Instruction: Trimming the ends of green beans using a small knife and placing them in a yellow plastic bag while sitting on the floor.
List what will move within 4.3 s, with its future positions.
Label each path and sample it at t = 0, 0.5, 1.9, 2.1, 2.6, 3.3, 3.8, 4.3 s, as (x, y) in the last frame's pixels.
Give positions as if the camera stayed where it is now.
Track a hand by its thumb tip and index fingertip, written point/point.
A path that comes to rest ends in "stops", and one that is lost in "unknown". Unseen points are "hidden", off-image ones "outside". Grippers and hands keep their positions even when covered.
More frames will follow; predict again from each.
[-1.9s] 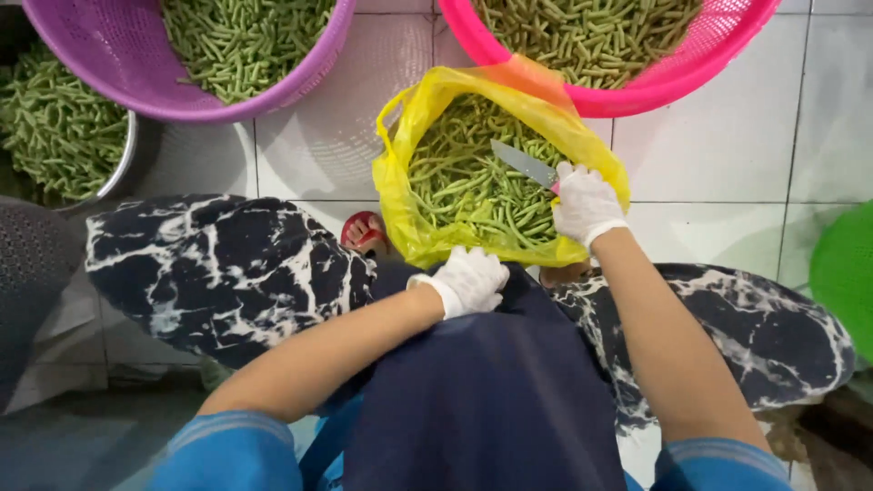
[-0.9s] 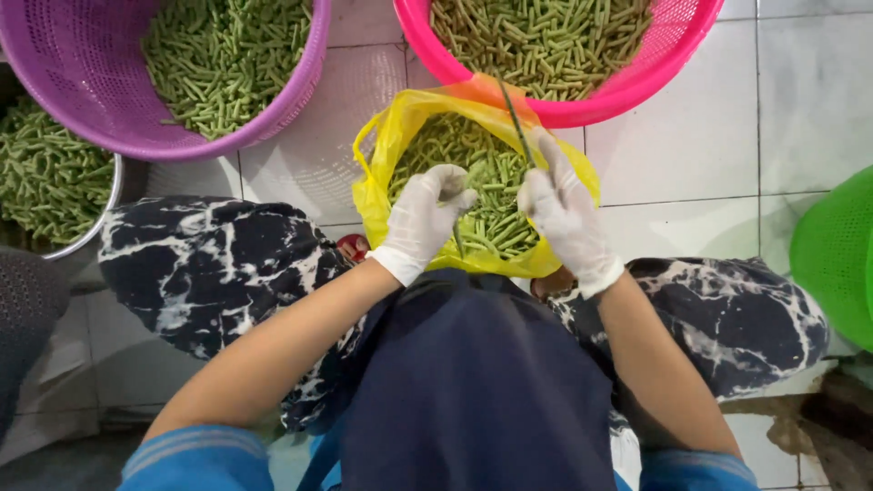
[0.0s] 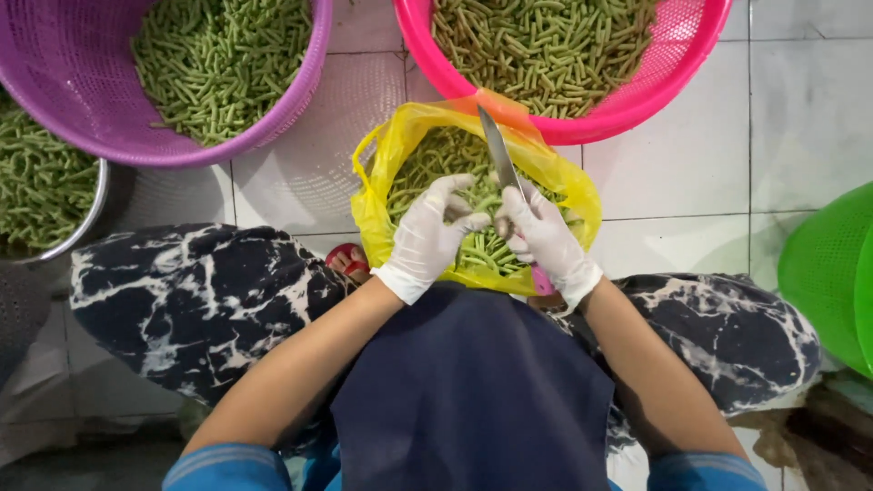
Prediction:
pink-handled knife: (510, 184) (538, 157) (466, 150) (508, 60) (480, 180) (476, 320) (554, 182) (518, 319)
green bean: (480, 206) (480, 169) (463, 177) hidden hidden hidden hidden hidden
green bean: hidden hidden hidden hidden hidden (389, 142) (412, 218) (434, 289)
left hand: (491, 219)/(475, 182) (467, 201)/(475, 194) (460, 187)/(464, 175) (463, 186)/(466, 171) (439, 226)/(437, 223) (386, 183)/(375, 173) (462, 233)/(466, 228) (408, 313)/(405, 313)
right hand: (506, 187)/(494, 184) (540, 171)/(539, 118) (470, 165)/(466, 141) (495, 115)/(501, 121) (462, 186)/(469, 166) (474, 342)/(483, 316) (521, 186)/(529, 182) (503, 363)/(517, 317)

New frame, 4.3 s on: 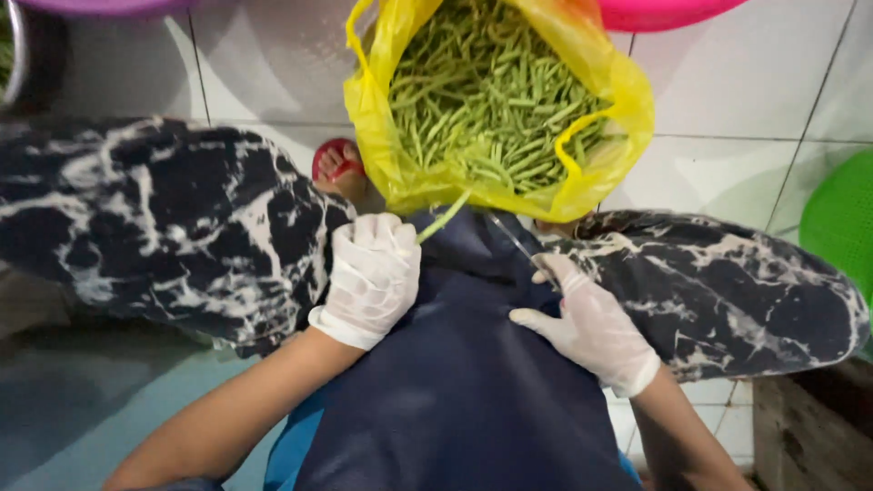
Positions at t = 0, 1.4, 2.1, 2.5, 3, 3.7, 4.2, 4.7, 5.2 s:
pink-handled knife: (537, 265) (602, 84) (582, 90) (566, 96) (578, 61) (627, 55) (534, 52) outside outside
green bean: (439, 222) (535, 116) (538, 109) (508, 83) (493, 91) (539, 107) (513, 91) hidden hidden
left hand: (406, 249)/(403, 250) (525, 130)/(526, 116) (516, 107)/(526, 91) (484, 71)/(490, 63) (471, 66)/(490, 48) (522, 122)/(526, 144) (521, 103)/(522, 120) outside (424, 93)/(430, 80)
right hand: (514, 315)/(535, 261) (550, 103)/(556, 90) (601, 55)/(552, 92) (598, 63)/(534, 127) (580, 49)/(545, 78) (582, 59)/(596, 34) (529, 81)/(532, 75) outside (696, 6)/outside

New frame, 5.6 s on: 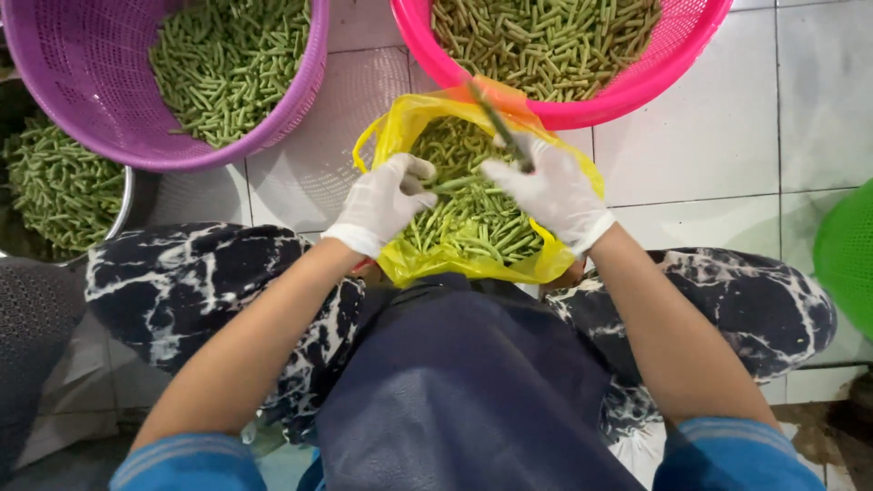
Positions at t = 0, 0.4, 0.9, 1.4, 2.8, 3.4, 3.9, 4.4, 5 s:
pink-handled knife: (516, 150) (515, 148) (480, 140) (497, 171) (484, 171) (521, 133) (538, 83) (455, 132) (453, 112)
green bean: (457, 183) (454, 209) (467, 166) (443, 154) (447, 171) (479, 178) (426, 96) (472, 142) (443, 137)
left hand: (438, 200)/(428, 174) (472, 193)/(467, 182) (459, 186)/(466, 173) (432, 134)/(434, 121) (446, 153)/(464, 142) (480, 198)/(482, 199) (417, 120)/(431, 125) (458, 158)/(466, 156) (442, 151)/(436, 113)
right hand: (482, 158)/(493, 128) (480, 163)/(490, 155) (489, 149)/(484, 137) (498, 139)/(489, 183) (487, 149)/(483, 171) (505, 148)/(506, 147) (555, 120)/(558, 74) (475, 150)/(464, 125) (441, 103)/(455, 75)

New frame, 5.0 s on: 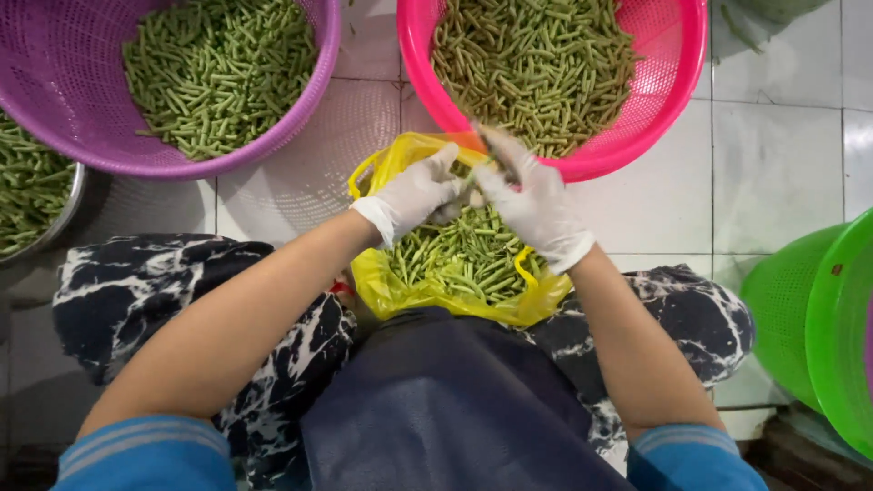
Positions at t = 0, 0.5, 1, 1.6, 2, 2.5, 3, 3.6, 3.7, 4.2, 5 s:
pink-handled knife: (494, 158) (470, 172) (656, 96) (607, 143) (517, 189) (494, 187) (540, 193) (544, 187) (553, 187) (565, 179) (675, 145)
green bean: hidden hidden hidden hidden (469, 192) (467, 183) (463, 172) (508, 214) (499, 198) (517, 195) hidden
left hand: (469, 191)/(460, 153) (467, 185)/(471, 203) (510, 99)/(487, 81) (433, 212)/(427, 209) (459, 207)/(458, 207) (491, 215)/(492, 205) (473, 173)/(473, 168) (519, 212)/(517, 206) (512, 201)/(510, 195) (499, 195)/(494, 202) (525, 125)/(516, 96)
right hand: (487, 149)/(498, 125) (487, 177)/(484, 149) (625, 91)/(624, 48) (602, 149)/(632, 100) (537, 192)/(529, 146) (505, 195)/(496, 186) (546, 171)/(509, 218) (567, 169)/(514, 194) (574, 164)/(524, 182) (543, 181)/(544, 175) (672, 103)/(644, 104)

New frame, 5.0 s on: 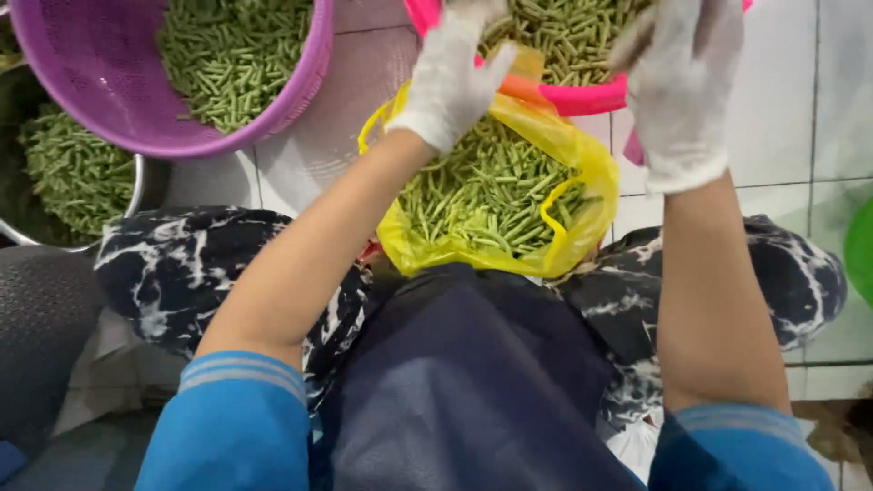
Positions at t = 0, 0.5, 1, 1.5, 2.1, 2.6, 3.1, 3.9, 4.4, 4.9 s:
pink-handled knife: (675, 48) (606, 82) (519, 139) (491, 148) (553, 119) (505, 141) (624, 99) (682, 95) (545, 120) (519, 142)
green bean: hidden hidden (454, 142) (472, 166) (418, 116) (457, 152) hidden hidden hidden hidden
green bean: hidden hidden hidden hidden hidden hidden hidden hidden (471, 146) (491, 155)
left hand: (510, 54)/(498, 21) (439, 196)/(440, 195) (450, 166)/(445, 152) (466, 175)/(467, 168) (405, 112)/(398, 115) (471, 154)/(461, 152) unknown
right hand: outside (601, 85)/(622, 28) (504, 133)/(486, 89) (497, 137)/(487, 157) (571, 99)/(532, 121) (528, 149)/(515, 143) (664, 67)/(595, 86) (736, 49)/(644, 77) (547, 114)/(546, 111) (472, 160)/(499, 108)

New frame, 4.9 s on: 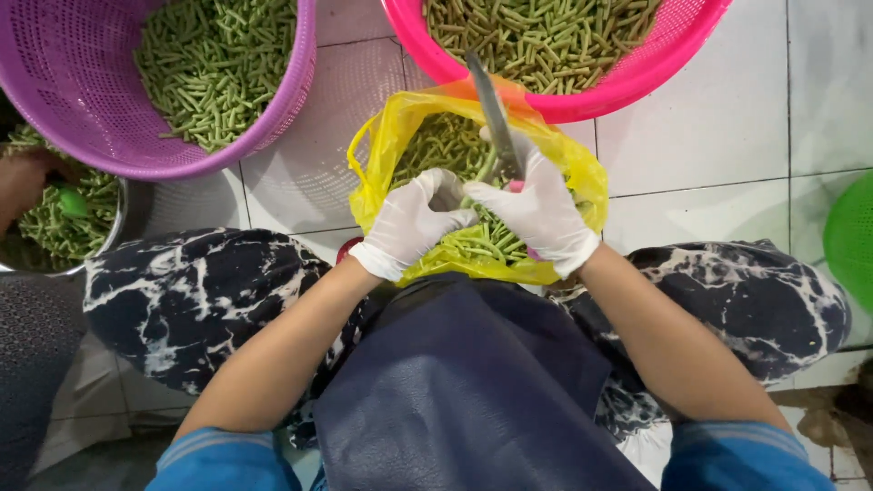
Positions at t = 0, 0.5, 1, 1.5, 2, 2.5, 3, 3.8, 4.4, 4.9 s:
pink-handled knife: (510, 161) (543, 162) (508, 148) (501, 166) (503, 170) (540, 161) (531, 160) (461, 176) (539, 78) (477, 133)
green bean: (483, 175) (454, 156) (470, 156) (481, 181) (477, 174) (353, 116) (399, 193) (486, 166) (470, 170) (466, 143)
left hand: (475, 214)/(463, 194) (429, 137)/(451, 129) (470, 176)/(471, 170) (466, 191)/(474, 184) (462, 181)/(459, 140) (305, 84)/(317, 71) (406, 124)/(399, 110) (470, 184)/(474, 204) (461, 197)/(487, 164) (453, 175)/(466, 191)
right hand: (465, 180)/(489, 129) (498, 156)/(510, 149) (528, 147)/(502, 111) (510, 159)/(490, 190) (518, 152)/(497, 185) (548, 128)/(515, 173) (498, 173)/(521, 126) (478, 193)/(472, 150) (500, 82)/(517, 37) (484, 141)/(474, 88)

